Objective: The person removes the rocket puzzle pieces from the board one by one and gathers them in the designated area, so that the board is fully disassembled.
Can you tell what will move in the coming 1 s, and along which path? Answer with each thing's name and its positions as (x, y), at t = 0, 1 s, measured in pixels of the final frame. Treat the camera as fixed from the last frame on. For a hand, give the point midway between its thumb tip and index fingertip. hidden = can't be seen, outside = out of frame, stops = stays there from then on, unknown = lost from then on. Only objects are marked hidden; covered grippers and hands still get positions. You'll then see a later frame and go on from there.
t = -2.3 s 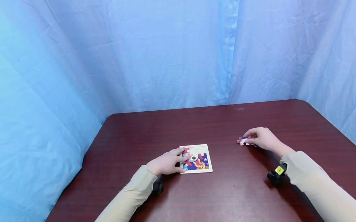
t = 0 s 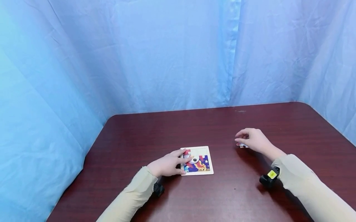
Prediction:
right hand: (239, 139) (207, 150)

